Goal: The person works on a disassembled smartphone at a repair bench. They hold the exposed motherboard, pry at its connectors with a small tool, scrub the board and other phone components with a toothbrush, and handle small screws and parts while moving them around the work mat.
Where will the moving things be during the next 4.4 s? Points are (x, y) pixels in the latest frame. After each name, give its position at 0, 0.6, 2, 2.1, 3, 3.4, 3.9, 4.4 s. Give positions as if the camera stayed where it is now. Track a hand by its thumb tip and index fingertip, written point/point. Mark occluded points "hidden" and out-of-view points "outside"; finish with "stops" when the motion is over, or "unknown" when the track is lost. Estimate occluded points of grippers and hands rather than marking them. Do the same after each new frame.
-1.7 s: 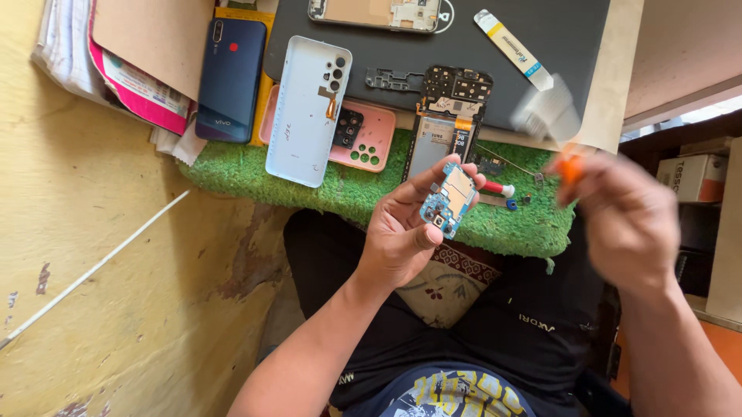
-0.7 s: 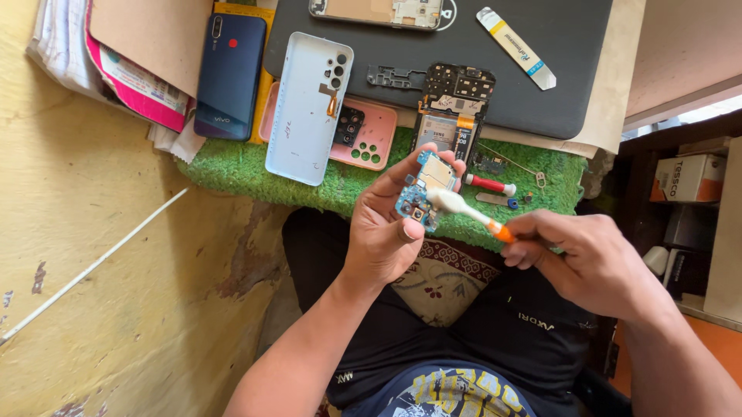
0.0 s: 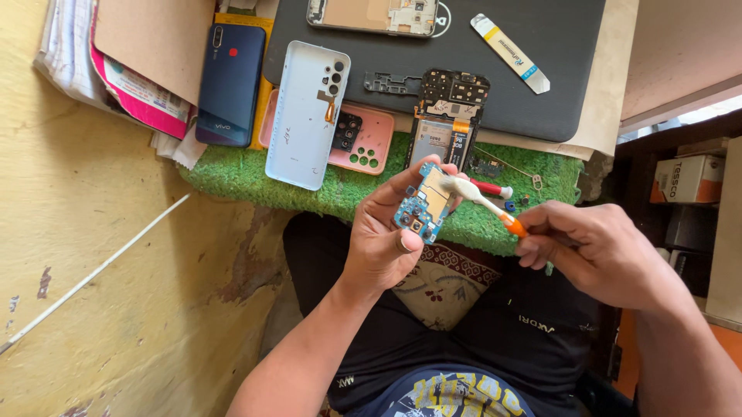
blue phone motherboard: (427, 203) (426, 201) (443, 207) (444, 208) (447, 193) (481, 239) (475, 220) (445, 205)
orange and white toothbrush: (516, 227) (513, 233) (512, 228) (498, 249) (530, 212) (546, 214) (530, 208) (540, 197)
left hand: (412, 241)/(434, 161) (414, 235)/(435, 158) (426, 242)/(454, 169) (425, 243)/(458, 172) (413, 185)/(460, 164) (468, 225)/(494, 216) (476, 233)/(479, 193) (454, 212)/(456, 203)
right hand: (533, 246)/(520, 232) (524, 252)/(514, 242) (522, 248)/(511, 243) (517, 274)/(499, 261) (538, 231)/(530, 219) (510, 240)/(507, 222) (503, 239)/(501, 229) (545, 207)/(518, 188)

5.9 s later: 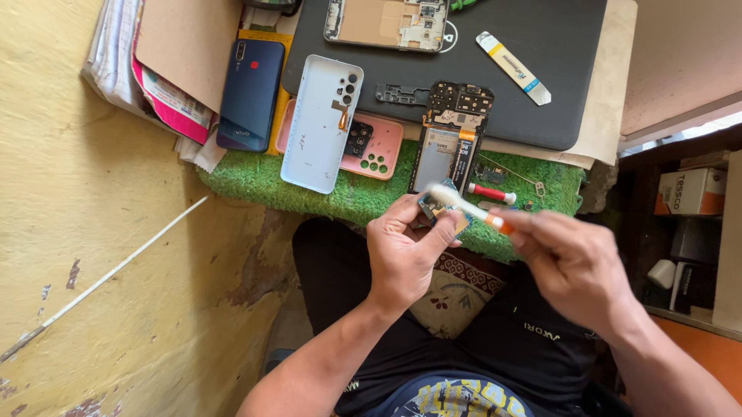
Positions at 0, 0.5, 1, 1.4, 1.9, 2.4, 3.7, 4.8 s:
blue phone motherboard: (444, 210) (443, 207) (446, 208) (449, 218) (448, 219) (452, 223) (452, 211) (480, 196)
orange and white toothbrush: (501, 224) (517, 226) (527, 212) (516, 219) (512, 238) (535, 213) (541, 194) (561, 203)
left hand: (455, 214)/(457, 205) (453, 212)/(454, 202) (455, 215)/(457, 210) (458, 223)/(459, 207) (454, 227)/(459, 211) (459, 233)/(467, 217) (455, 217)/(465, 188) (483, 208)/(484, 160)
right hand: (520, 235)/(501, 210) (529, 232)/(509, 212) (549, 214)/(523, 200) (539, 224)/(512, 210) (535, 245)/(507, 223) (558, 213)/(527, 199) (569, 202)/(543, 189) (572, 208)/(563, 187)

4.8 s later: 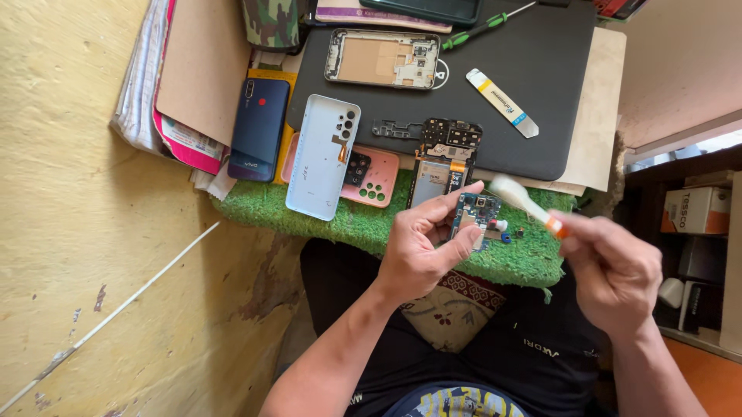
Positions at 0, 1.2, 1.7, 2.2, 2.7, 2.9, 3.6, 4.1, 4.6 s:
blue phone motherboard: (475, 221) (512, 226) (506, 227) (497, 216) (482, 216) (482, 222) (476, 216) stops
orange and white toothbrush: (556, 227) (558, 247) (536, 256) (577, 253) (529, 253) (542, 236) (539, 239) (553, 248) (555, 248)
left hand: (477, 233)/(479, 186) (512, 243)/(501, 204) (505, 246)/(505, 198) (504, 243)/(505, 191) (475, 235)/(492, 186) (473, 238)/(492, 187) (463, 234)/(474, 173) stops
right hand: (567, 232)/(558, 211) (527, 253)/(528, 243) (507, 264)/(512, 235) (580, 273)/(557, 234) (530, 261)/(524, 233) (546, 243)/(545, 214) (541, 244)/(539, 219) (552, 249)/(554, 226) (555, 248)/(555, 227)

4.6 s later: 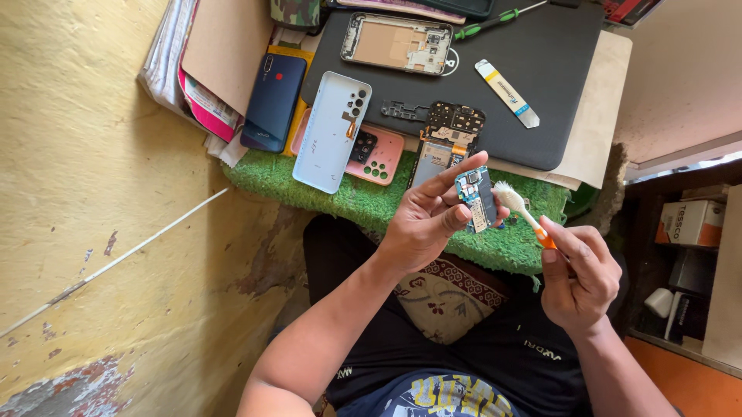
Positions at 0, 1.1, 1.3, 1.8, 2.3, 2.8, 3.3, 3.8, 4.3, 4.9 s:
blue phone motherboard: (477, 199) (479, 211) (479, 211) (478, 200) (486, 207) (505, 210) (506, 204) (509, 200) (522, 204) (519, 198)
orange and white toothbrush: (547, 241) (528, 242) (530, 245) (528, 252) (546, 243) (571, 240) (534, 254) (574, 244) (595, 243) (589, 209)
left hand: (463, 215)/(480, 162) (457, 219)/(489, 169) (459, 217)/(490, 173) (459, 209)/(488, 161) (465, 199)/(506, 181) (484, 194)/(525, 185) (475, 195)/(513, 186) (486, 193)/(523, 184) (514, 219)/(525, 175) (518, 241)/(514, 158)
right hand: (547, 241)/(548, 220) (530, 248)/(532, 225) (533, 250)/(534, 227) (532, 257)/(531, 234) (553, 249)/(551, 226) (573, 247)/(579, 223) (547, 262)/(541, 244) (575, 252)/(582, 225) (580, 257)/(577, 233) (550, 217)/(548, 225)

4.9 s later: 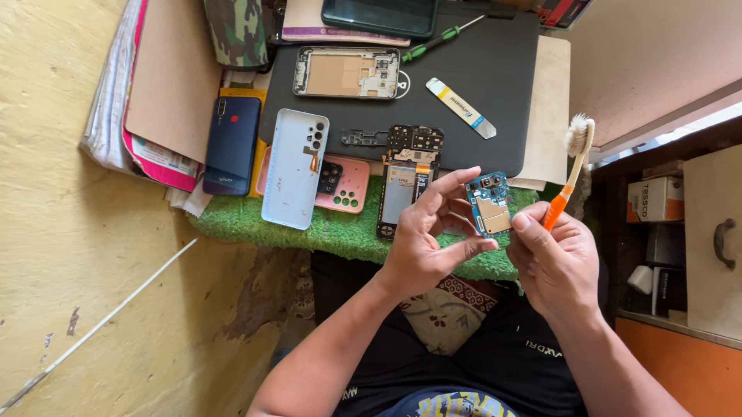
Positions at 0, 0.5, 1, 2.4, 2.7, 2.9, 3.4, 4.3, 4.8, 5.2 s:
blue phone motherboard: (490, 205) (492, 216) (493, 234) (507, 242) (506, 245) (505, 251) (495, 253) (451, 211) (460, 217) (466, 219)
orange and white toothbrush: (558, 206) (561, 219) (555, 224) (574, 245) (564, 253) (562, 261) (567, 244) (522, 224) (521, 220) (527, 215)
left hand: (496, 249)/(479, 168) (498, 261)/(480, 181) (484, 246)/(493, 240) (491, 246)/(476, 233) (502, 253)/(502, 233) (504, 258)/(502, 239) (499, 255)/(500, 242) (442, 195)/(454, 185) (453, 204)/(465, 202) (457, 206)/(472, 202)
right hand: (524, 219)/(522, 227) (529, 235)/(525, 244) (525, 243)/(522, 254) (517, 242)/(527, 232) (512, 249)/(521, 233) (511, 250)/(522, 233) (514, 261)/(522, 247) (531, 231)/(526, 218) (529, 224)/(527, 213) (533, 221)/(533, 207)

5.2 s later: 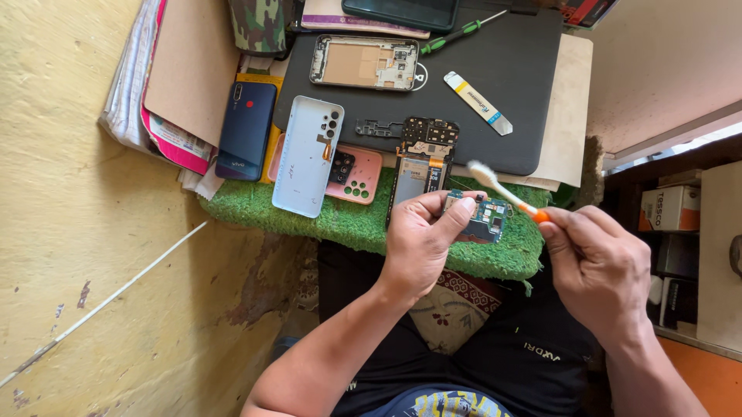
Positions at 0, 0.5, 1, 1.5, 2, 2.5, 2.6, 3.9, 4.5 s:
blue phone motherboard: (477, 217) (474, 212) (480, 214) (443, 159) (466, 155) (474, 143) stops
orange and white toothbrush: (539, 215) (539, 221) (544, 205) (571, 186) (553, 190) (551, 183) (550, 180) (540, 154) (499, 187)
orange and black flex cable: (434, 178) (434, 178) (434, 178) hidden hidden hidden hidden (434, 189) (428, 246)
left hand: (468, 203)/(483, 200) (465, 196)/(479, 194) (471, 202)/(486, 195) (434, 171)/(446, 152) (456, 183)/(466, 165) (465, 179)/(476, 153) (463, 163)/(478, 141) (437, 200)/(423, 194) (439, 289)/(435, 249)
right hand: (545, 222)/(545, 208) (543, 223)/(543, 211) (550, 212)/(550, 202) (565, 199)/(570, 183) (552, 202)/(553, 188) (548, 200)/(548, 180) (550, 202)/(549, 177) (556, 192)/(570, 185) (522, 216)/(532, 212)

